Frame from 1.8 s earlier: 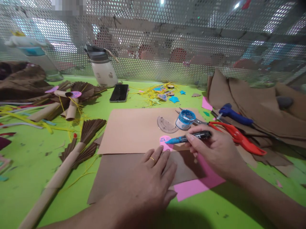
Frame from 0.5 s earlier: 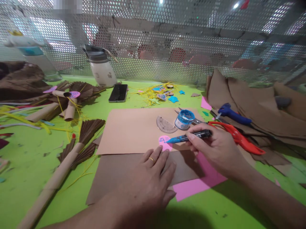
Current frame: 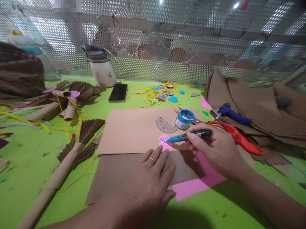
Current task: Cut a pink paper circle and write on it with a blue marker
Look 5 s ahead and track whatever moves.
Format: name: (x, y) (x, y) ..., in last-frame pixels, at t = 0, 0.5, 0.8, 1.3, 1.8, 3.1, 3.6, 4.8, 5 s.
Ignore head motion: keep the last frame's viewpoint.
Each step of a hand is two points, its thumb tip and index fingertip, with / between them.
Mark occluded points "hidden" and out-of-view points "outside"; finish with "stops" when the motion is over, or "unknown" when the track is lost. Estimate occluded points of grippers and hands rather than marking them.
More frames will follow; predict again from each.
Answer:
blue and black marker: (188, 137) (189, 137) (188, 137) (194, 134) (190, 135) (193, 135) (191, 135) (186, 138) (186, 138)
right hand: (186, 134)/(185, 137) (187, 133)/(187, 135) (186, 133)/(186, 136) (192, 130)/(191, 133) (189, 132)/(188, 134) (192, 131)/(192, 134) (190, 134)/(188, 132) (184, 136)/(184, 137) (183, 136)/(183, 138)

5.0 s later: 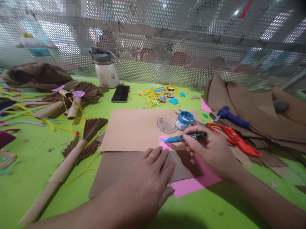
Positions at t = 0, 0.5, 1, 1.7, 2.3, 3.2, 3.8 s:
blue and black marker: (185, 137) (186, 138) (187, 136) (190, 135) (186, 137) (192, 134) (187, 137)
right hand: (183, 135)/(183, 137) (183, 135)/(183, 137) (185, 134)/(185, 135) (189, 133)/(188, 134) (184, 136)/(183, 137) (190, 131)/(189, 133) (185, 134)/(185, 135)

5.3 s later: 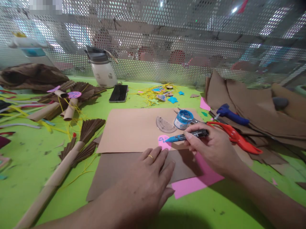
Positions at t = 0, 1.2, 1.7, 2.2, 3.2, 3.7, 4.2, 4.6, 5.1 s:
blue and black marker: (187, 137) (187, 136) (186, 136) (188, 135) (187, 136) (188, 136) (189, 137) (192, 133) (203, 124)
right hand: (184, 133)/(185, 136) (186, 132)/(185, 135) (184, 134)/(184, 136) (186, 132)/(185, 134) (185, 133)/(185, 135) (186, 133)/(186, 136) (188, 133)/(187, 136) (191, 128)/(190, 132) (204, 119)/(202, 121)

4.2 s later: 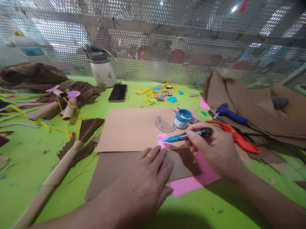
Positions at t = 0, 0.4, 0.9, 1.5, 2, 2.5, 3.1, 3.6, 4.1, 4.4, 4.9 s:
blue and black marker: (187, 136) (191, 133) (202, 123) (197, 105) (194, 108) (207, 103) (195, 134) (194, 135) (194, 135) stops
left hand: (173, 186)/(172, 162) (174, 187)/(171, 164) (174, 188)/(170, 168) (175, 192)/(170, 166) (175, 192)/(171, 167) (175, 191)/(170, 167) (174, 190)/(171, 166) (173, 190)/(170, 164) stops
right hand: (187, 132)/(186, 135) (189, 128)/(189, 131) (202, 119)/(201, 120) (194, 102)/(196, 106) (186, 105)/(194, 111) (206, 96)/(209, 101) (196, 128)/(196, 133) (196, 129)/(194, 137) (196, 127)/(197, 139) (195, 127)/(195, 137) (196, 128)/(192, 131)

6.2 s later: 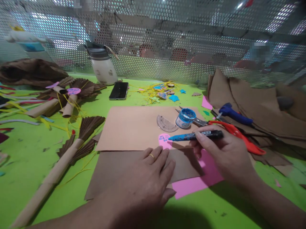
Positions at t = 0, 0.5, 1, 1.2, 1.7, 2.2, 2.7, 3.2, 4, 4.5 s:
blue and black marker: (195, 136) (195, 135) (195, 135) (195, 135) (194, 136) (191, 137) (188, 139) (202, 131) (190, 138) (188, 139)
right hand: (195, 132)/(196, 138) (195, 132)/(195, 135) (196, 131)/(194, 131) (196, 131)/(195, 135) (195, 131)/(195, 134) (192, 133)/(191, 135) (188, 135)/(187, 137) (207, 128)/(203, 130) (190, 134)/(190, 136) (188, 136)/(187, 139)

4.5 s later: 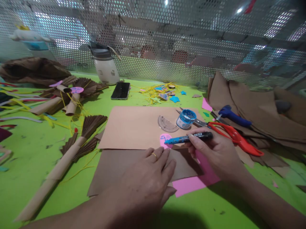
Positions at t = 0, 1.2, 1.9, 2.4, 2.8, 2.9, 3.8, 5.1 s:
right hand: (189, 136)/(188, 138) (188, 139)/(186, 139) (189, 139)/(187, 141) (189, 138)/(187, 140) (189, 138)/(187, 141) (188, 138)/(187, 141) (188, 137)/(187, 139) (194, 132)/(195, 139)

